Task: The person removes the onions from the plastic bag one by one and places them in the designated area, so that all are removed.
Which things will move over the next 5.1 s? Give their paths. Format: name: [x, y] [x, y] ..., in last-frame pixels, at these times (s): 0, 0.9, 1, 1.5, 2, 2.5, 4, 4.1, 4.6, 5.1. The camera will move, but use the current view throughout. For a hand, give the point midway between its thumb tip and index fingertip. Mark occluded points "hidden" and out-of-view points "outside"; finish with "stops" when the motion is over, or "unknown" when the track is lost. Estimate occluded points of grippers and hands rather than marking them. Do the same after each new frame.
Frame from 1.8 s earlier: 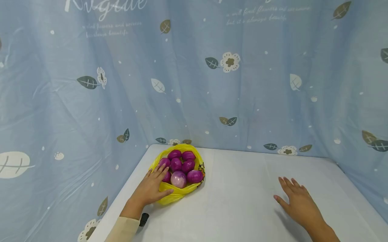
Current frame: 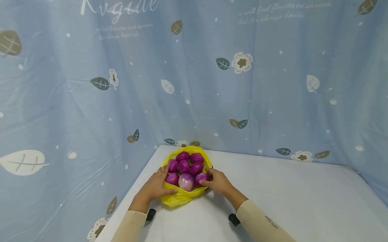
purple onion: [202, 179] [209, 176] [212, 174] [223, 168] [229, 166] stops
right hand: [201, 176] [211, 173] [213, 172] [226, 167] [232, 165] [233, 164] [235, 167] [236, 167] [232, 163] [221, 163]

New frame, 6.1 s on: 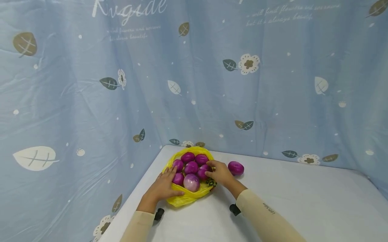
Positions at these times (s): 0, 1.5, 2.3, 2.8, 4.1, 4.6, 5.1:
purple onion: [204, 171] [208, 171] [217, 171] [227, 169] [257, 169] stops
right hand: [204, 169] [207, 172] [217, 171] [228, 169] [260, 168] [260, 171] [260, 171]

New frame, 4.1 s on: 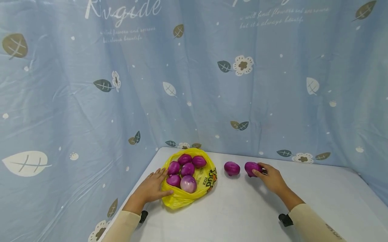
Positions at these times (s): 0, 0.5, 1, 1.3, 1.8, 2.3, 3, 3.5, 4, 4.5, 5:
right hand: [256, 168] [256, 170] [256, 171] [255, 172] [256, 174] [256, 174] [256, 173] [250, 167] [233, 165] [217, 168] [207, 174]

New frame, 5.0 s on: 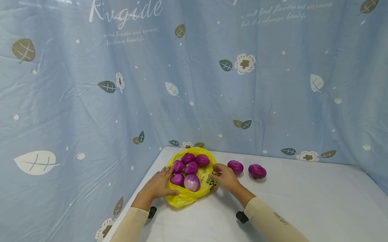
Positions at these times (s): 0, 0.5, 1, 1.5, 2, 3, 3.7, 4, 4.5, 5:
pale white and purple onion: [192, 183] [192, 183] [192, 183] [192, 182] [192, 182] [202, 178] [207, 178] [210, 178] [216, 177] [228, 176]
right hand: [209, 173] [200, 177] [195, 180] [194, 182] [192, 183] [202, 177] [208, 175] [210, 175] [217, 174] [230, 172]

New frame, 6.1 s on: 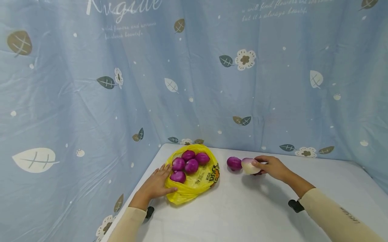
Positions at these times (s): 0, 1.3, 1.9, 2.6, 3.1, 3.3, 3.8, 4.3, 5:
pale white and purple onion: [250, 166] [277, 168] [283, 170] stops
right hand: [254, 162] [282, 166] [288, 169] [285, 169] stops

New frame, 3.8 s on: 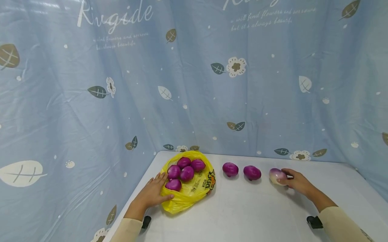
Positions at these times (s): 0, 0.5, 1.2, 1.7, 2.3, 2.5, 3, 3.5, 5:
purple onion: [173, 185] [173, 185] [173, 185] [173, 185] [173, 185] [173, 185] [173, 185] [183, 188] [185, 187]
right hand: [281, 176] [280, 175] [279, 175] [281, 176] [275, 168] [268, 165] [248, 165] [241, 169] [188, 182]

